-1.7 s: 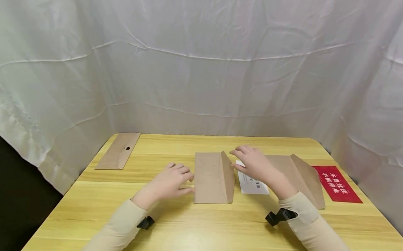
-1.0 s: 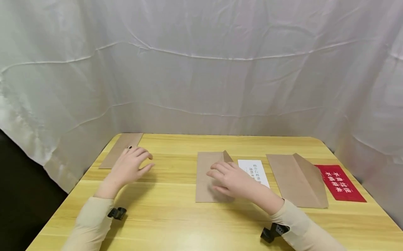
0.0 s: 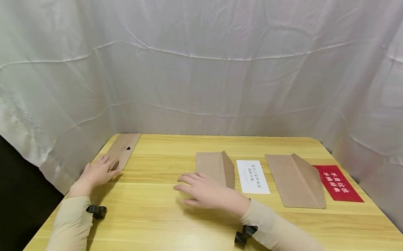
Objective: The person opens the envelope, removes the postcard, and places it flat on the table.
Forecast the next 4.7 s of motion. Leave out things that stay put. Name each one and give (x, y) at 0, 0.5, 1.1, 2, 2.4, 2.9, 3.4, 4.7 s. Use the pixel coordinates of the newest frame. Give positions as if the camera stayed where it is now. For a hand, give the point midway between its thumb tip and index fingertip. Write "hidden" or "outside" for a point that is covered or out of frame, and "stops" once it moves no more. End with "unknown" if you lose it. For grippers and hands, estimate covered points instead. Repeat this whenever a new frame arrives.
brown paper envelope: (120, 151) (120, 151) (122, 155) (131, 164) (136, 168) (136, 171) (137, 174) (138, 175)
left hand: (122, 163) (121, 170) (122, 175) (126, 186) (130, 193) (130, 183) (129, 186) (130, 187)
right hand: (179, 195) (166, 192) (157, 189) (143, 184) (143, 185) (143, 190) (144, 194) (133, 175)

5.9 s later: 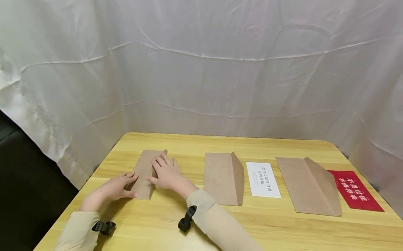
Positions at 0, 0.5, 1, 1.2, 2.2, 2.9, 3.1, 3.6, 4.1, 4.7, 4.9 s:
right hand: (150, 168) (159, 170) (163, 175) (163, 175) unknown

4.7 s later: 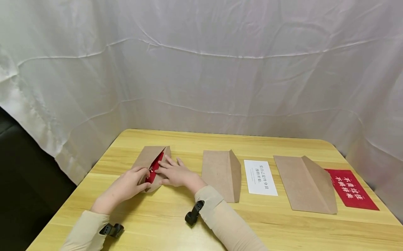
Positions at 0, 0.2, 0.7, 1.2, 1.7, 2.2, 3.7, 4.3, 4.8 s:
brown paper envelope: (149, 169) (149, 169) (149, 169) (149, 169) (149, 168) (149, 169) (148, 169) (142, 168) (140, 168)
red postcard: (154, 168) (154, 168) (154, 168) (156, 168) (158, 170) (159, 170) (161, 171) (165, 171) (171, 171)
right hand: (158, 177) (158, 177) (158, 175) (158, 176) (163, 177) (163, 166) (170, 161) (174, 161) (179, 161)

